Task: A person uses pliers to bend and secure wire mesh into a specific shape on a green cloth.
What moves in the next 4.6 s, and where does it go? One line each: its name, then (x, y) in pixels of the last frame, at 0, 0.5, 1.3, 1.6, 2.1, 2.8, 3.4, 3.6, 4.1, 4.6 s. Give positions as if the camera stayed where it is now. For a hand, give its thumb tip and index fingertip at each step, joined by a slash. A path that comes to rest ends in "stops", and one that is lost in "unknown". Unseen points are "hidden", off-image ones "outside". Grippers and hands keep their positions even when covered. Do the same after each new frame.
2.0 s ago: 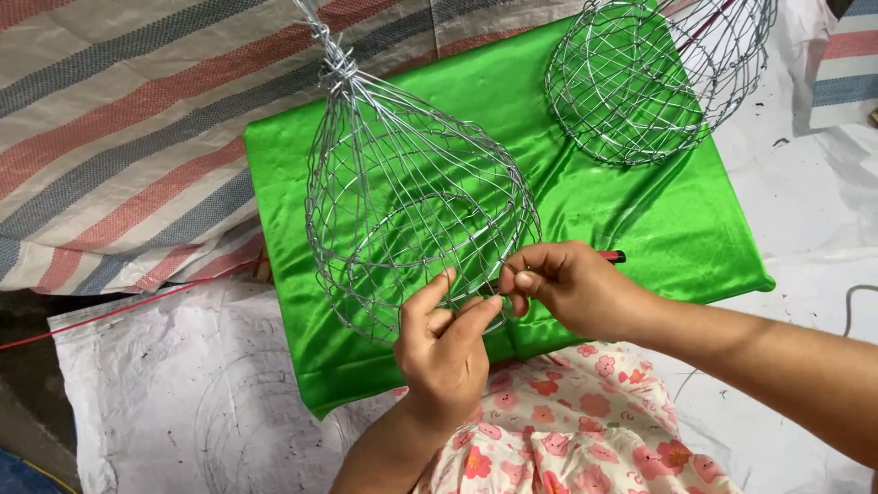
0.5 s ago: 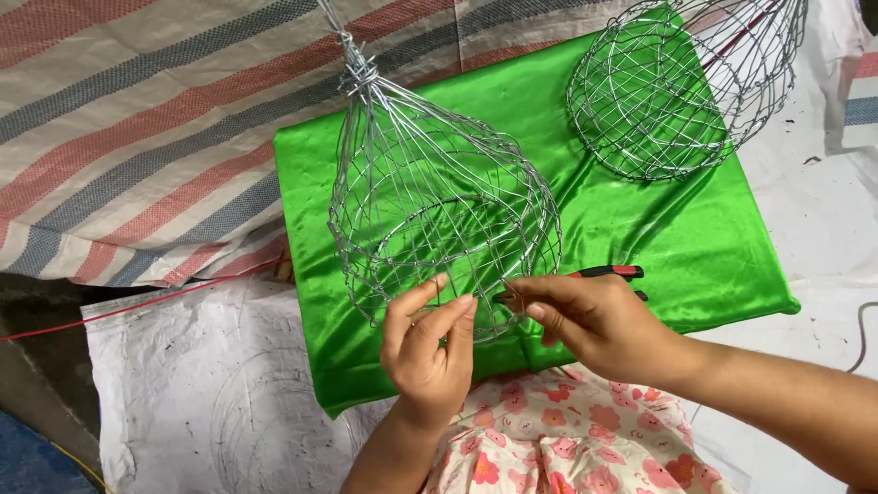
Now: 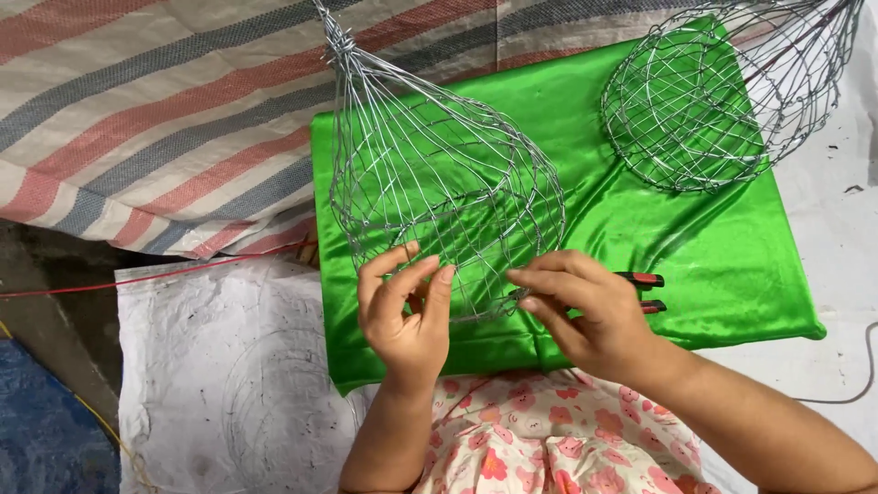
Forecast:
silver wire mesh basket with hook: (442, 196) (400, 202) (401, 210) (443, 231) (486, 222) (518, 235) (511, 250) (514, 250) (517, 242) (518, 242)
left hand: (446, 265)/(435, 258) (387, 266)/(371, 253) (266, 273)/(285, 224) (329, 277)/(357, 226) (355, 235)/(394, 201) (378, 272)/(382, 217) (360, 257)/(391, 211) (366, 259)/(394, 213) (374, 248)/(401, 217) (360, 246)/(397, 209)
right hand: (522, 297)/(512, 278) (524, 247)/(541, 178) (503, 270)/(518, 190) (575, 228)/(560, 156) (627, 199)/(589, 161) (664, 184)/(591, 173) (670, 197)/(598, 167) (671, 198)/(600, 168) (668, 208)/(599, 183) (652, 212)/(595, 186)

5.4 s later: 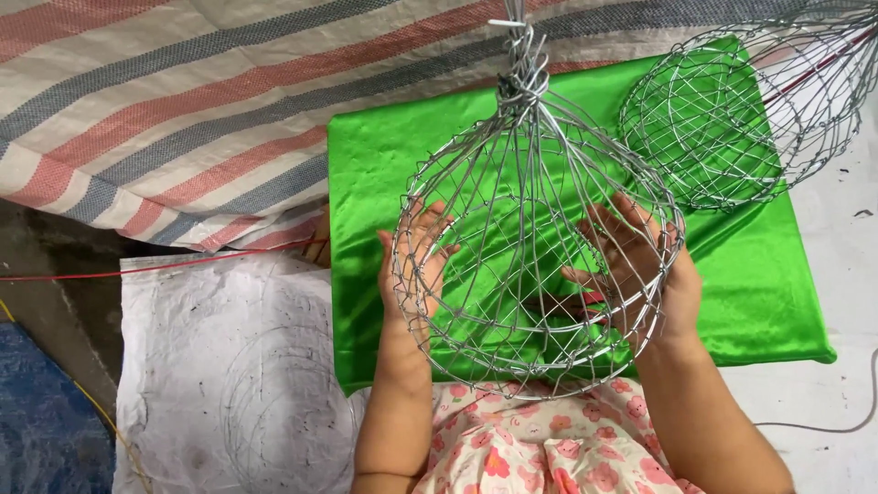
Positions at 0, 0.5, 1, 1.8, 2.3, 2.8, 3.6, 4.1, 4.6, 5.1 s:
silver wire mesh basket with hook: (535, 247) (531, 256) (546, 254) (534, 272) (549, 265) (550, 266) (559, 270) (549, 270) (537, 305) (542, 283)
left hand: (376, 232)/(418, 197) (374, 229)/(432, 207) (375, 236)/(426, 214) (420, 234)/(443, 227) (418, 233)/(443, 224) (420, 235)/(439, 224) (412, 229)/(431, 226) (437, 241)/(443, 197) (440, 255)/(451, 211) (436, 247)/(451, 210)
right hand: (672, 225)/(616, 197) (674, 225)/(617, 195) (685, 225)/(617, 193) (660, 214)/(594, 199) (655, 212)/(590, 204) (662, 215)/(592, 205) (667, 217)/(587, 200) (654, 222)/(578, 204) (647, 228)/(576, 207) (639, 218)/(572, 206)

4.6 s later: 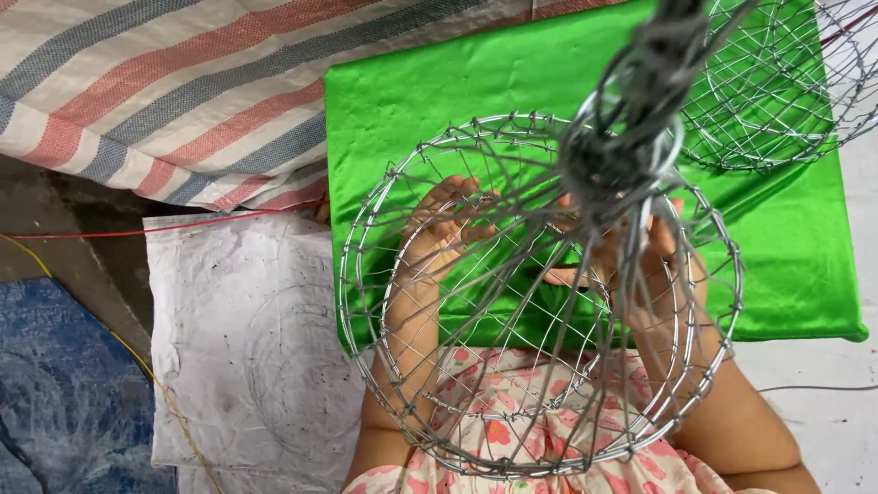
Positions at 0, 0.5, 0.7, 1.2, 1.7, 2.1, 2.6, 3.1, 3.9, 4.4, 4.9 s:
silver wire mesh basket with hook: (546, 281) (552, 258) (563, 253) (563, 260) (587, 253) (580, 259) (557, 274) (527, 257) (547, 262) (572, 261) (560, 260)
left hand: (446, 225)/(459, 177) (440, 217)/(457, 176) (419, 220)/(450, 177) (418, 208)/(447, 180) (417, 223)/(438, 190) (414, 217)/(441, 189) (415, 213)/(438, 189) (369, 194)/(434, 186) (372, 205)/(426, 195) (398, 221)/(424, 198) (408, 216)/(424, 203)
right hand: (675, 199)/(595, 173) (666, 187)/(591, 172) (677, 189)/(589, 174) (670, 189)/(586, 180) (670, 181)/(584, 182) (675, 181)/(583, 180) (665, 188)/(578, 181) (675, 197)/(588, 166) (660, 185)/(585, 168) (677, 184)/(587, 169) (683, 191)/(594, 170)

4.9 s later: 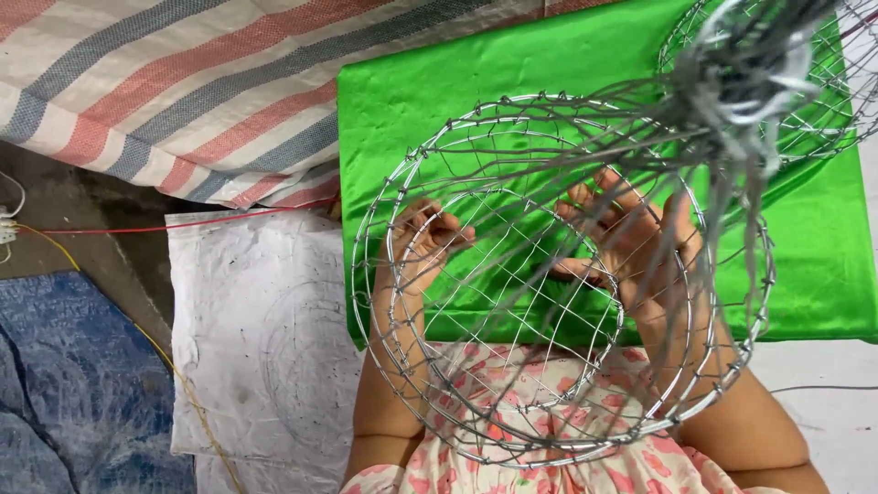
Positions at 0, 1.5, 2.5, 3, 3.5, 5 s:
silver wire mesh basket with hook: (568, 263) (560, 241) (548, 235) (548, 233) (542, 239) (491, 226)
left hand: (418, 218)/(433, 206) (449, 212)/(460, 170) (412, 213)/(428, 209) (410, 216)/(424, 204) (389, 226)/(426, 208) (346, 219)/(373, 141)
right hand: (692, 195)/(602, 173) (680, 187)/(594, 170) (676, 193)/(602, 169) (676, 190)/(612, 173) (673, 193)/(604, 168) (625, 260)/(601, 143)

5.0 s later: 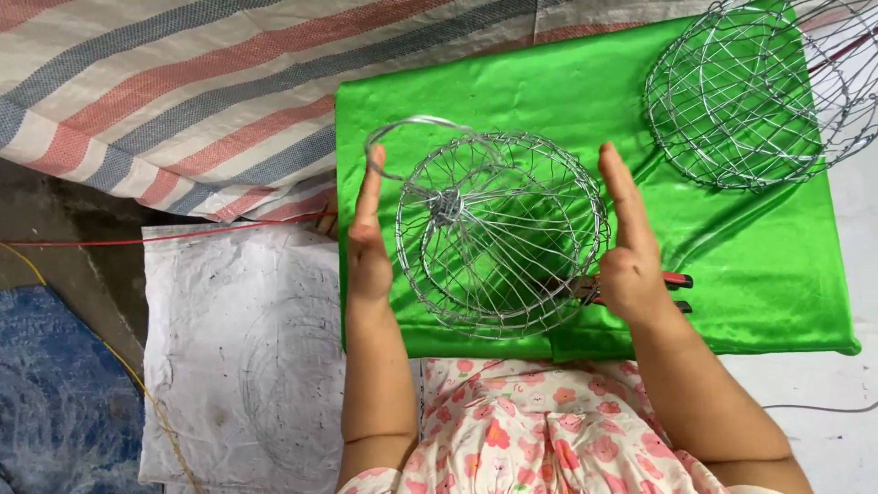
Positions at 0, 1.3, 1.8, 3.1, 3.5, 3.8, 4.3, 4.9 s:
left hand: (352, 224)/(377, 148) (478, 324)/(449, 300) (517, 322)/(476, 318) (515, 328)/(470, 325) (514, 326)/(471, 323) (517, 327)/(474, 322) (486, 319)/(482, 301) (500, 330)/(474, 312)
right hand: (631, 267)/(603, 155) (583, 286)/(564, 264) (547, 313)/(560, 288) (585, 269)/(593, 260) (552, 314)/(563, 269) (526, 325)/(560, 298) (534, 324)/(565, 301) (535, 332)/(568, 309)

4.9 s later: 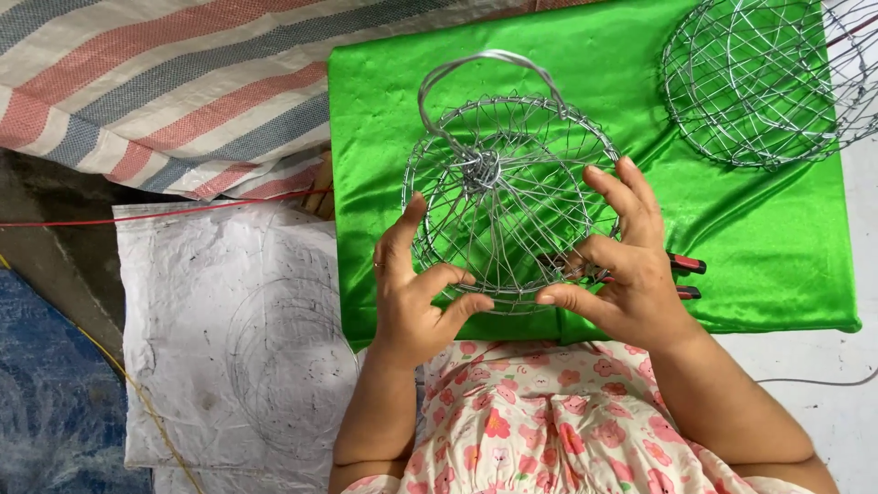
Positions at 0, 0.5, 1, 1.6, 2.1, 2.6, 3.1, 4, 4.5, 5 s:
silver wire mesh basket with hook: (510, 202) (510, 200) (495, 204) (496, 202) (496, 205) (486, 213) (545, 181) (535, 114) (523, 122) (520, 117)
left hand: (500, 299)/(471, 282) (457, 309)/(448, 267) (387, 252)/(382, 164) (376, 201)/(396, 112) (327, 190)/(376, 118) (351, 200)/(382, 157) (370, 208)/(373, 157) (396, 187)/(390, 145) (424, 204)/(407, 156) (385, 202)/(396, 147)
right hand: (536, 301)/(570, 277) (550, 301)/(587, 231) (558, 281)/(608, 168) (626, 201)/(583, 113) (685, 178)/(631, 115) (643, 208)/(607, 140) (702, 141)/(616, 117) (724, 98)/(661, 57) (484, 225)/(501, 88) (498, 196)/(523, 85)

